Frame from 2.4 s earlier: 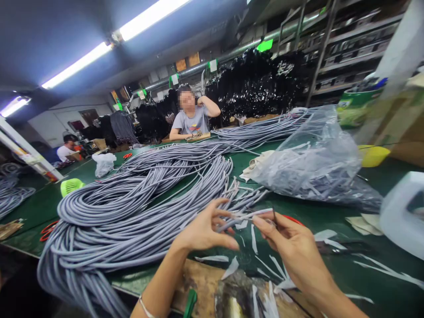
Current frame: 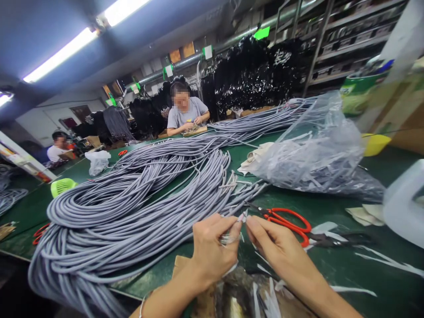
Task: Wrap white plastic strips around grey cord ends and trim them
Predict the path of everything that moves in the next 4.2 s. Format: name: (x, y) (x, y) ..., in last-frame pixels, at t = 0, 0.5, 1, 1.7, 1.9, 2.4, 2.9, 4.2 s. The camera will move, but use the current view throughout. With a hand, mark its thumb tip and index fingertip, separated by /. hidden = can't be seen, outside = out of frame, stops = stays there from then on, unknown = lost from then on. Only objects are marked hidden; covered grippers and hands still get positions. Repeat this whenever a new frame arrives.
grey cord: (237, 223) (246, 230) (243, 237) (230, 214) (229, 208) (239, 222) (247, 234) (204, 217)
thin metal pick: hidden hidden (269, 221) (280, 228) hidden hidden hidden hidden
left hand: (235, 221)/(242, 226) (246, 233)/(251, 237) (241, 233)/(253, 241) (237, 220)/(239, 221) (230, 209)/(233, 212) (237, 222)/(245, 231) (248, 230)/(251, 241) (217, 213)/(212, 217)
right hand: (243, 218)/(255, 244) (259, 204)/(267, 230) (244, 222)/(263, 241) (258, 216)/(263, 235) (257, 222)/(252, 231) (260, 222)/(248, 227) (250, 212)/(259, 231) (265, 224)/(264, 221)

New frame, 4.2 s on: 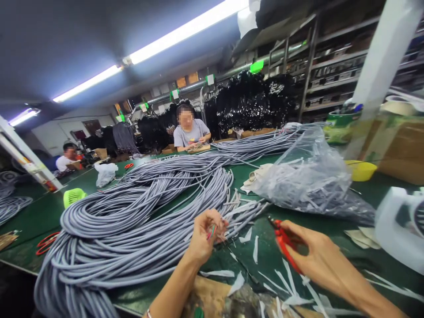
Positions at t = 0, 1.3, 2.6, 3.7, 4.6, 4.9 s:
red-handled scissors: (283, 238) (264, 257) (274, 231) (278, 230) (270, 243) (269, 245)
grey cord: (213, 230) (235, 241) (247, 237) (243, 240) (234, 230) (234, 233)
left hand: (226, 226)/(220, 230) (245, 238)/(246, 247) (249, 235)/(247, 235) (249, 244)/(243, 239) (224, 240)/(242, 247) (223, 246)/(239, 254)
right hand: (269, 240)/(268, 238) (246, 246)/(266, 266) (249, 232)/(261, 235) (250, 232)/(261, 234) (250, 244)/(251, 246) (254, 246)/(255, 256)

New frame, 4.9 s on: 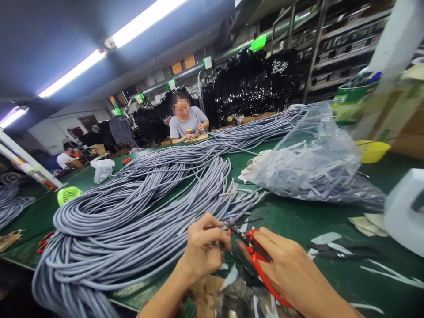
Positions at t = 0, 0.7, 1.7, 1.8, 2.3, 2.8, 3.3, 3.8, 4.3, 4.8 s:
red-handled scissors: (255, 252) (292, 252) (290, 247) stops
grey cord: (225, 228) outside hidden hidden hidden hidden hidden hidden hidden hidden
grey cord: hidden hidden (215, 211) (213, 212) (257, 236) (257, 223) (261, 228) (261, 230) (249, 219) (249, 220)
thin metal pick: hidden hidden hidden hidden hidden (296, 224) (306, 221) (294, 224) (284, 228) (276, 231)
left hand: (213, 242)/(229, 251) outside (216, 215)/(218, 211) (211, 212)/(216, 211) (254, 248)/(262, 247) (253, 228)/(263, 228) (259, 230)/(269, 238) (258, 234)/(268, 247) (248, 224)/(257, 221) (247, 225)/(253, 222)
right hand: (246, 241)/(248, 250) (280, 229)/(289, 243) (250, 236)/(245, 236) (253, 235)/(249, 232) (263, 207)/(262, 218) (256, 208)/(260, 220) (267, 210)/(270, 221) (256, 221)/(261, 225) (269, 208)/(265, 214) (262, 225)/(261, 235)

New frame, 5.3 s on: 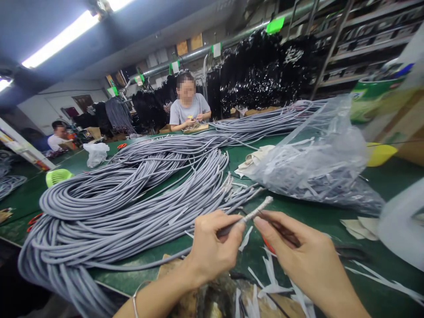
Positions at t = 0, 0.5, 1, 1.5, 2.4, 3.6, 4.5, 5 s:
grey cord: (245, 219) (251, 228) (244, 220) (241, 218) (246, 223) (238, 210) (243, 222) (240, 212)
thin metal pick: (280, 229) (293, 226) (281, 230) (257, 223) (253, 227) (276, 248) hidden hidden
left hand: (243, 224)/(249, 228) (248, 230)/(255, 229) (244, 224)/(250, 223) (239, 223)/(245, 216) (244, 225)/(250, 221) (236, 212)/(245, 220) (240, 221)/(247, 220) (237, 215)/(240, 214)
right hand: (255, 217)/(253, 221) (254, 216)/(256, 222) (256, 215)/(254, 218) (256, 225)/(249, 227) (255, 227)/(253, 241) (252, 230)/(253, 249) (249, 235)/(247, 247) (257, 217)/(257, 230)

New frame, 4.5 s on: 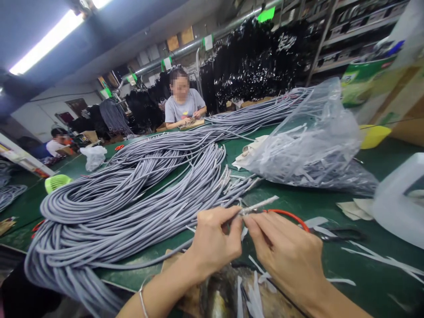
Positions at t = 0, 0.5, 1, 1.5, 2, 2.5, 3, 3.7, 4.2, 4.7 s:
grey cord: (241, 212) (238, 203) (239, 207) (236, 213) (237, 202) (239, 208) (228, 201) (238, 204) (238, 203) (238, 209)
left hand: (238, 212)/(245, 211) (235, 206)/(238, 205) (237, 210)/(243, 208) (228, 211)/(236, 214) (234, 208)/(239, 198) (234, 210)/(240, 204) (228, 205)/(234, 206) (234, 207)/(243, 211) (235, 208)/(242, 204) (229, 204)/(238, 207)
right hand: (246, 224)/(245, 236) (254, 206)/(255, 219) (251, 207)/(258, 230) (241, 224)/(239, 232) (253, 207)/(258, 226) (250, 210)/(249, 227) (237, 250)/(238, 263) (249, 205)/(251, 226) (252, 204)/(261, 228) (242, 230)/(242, 244)

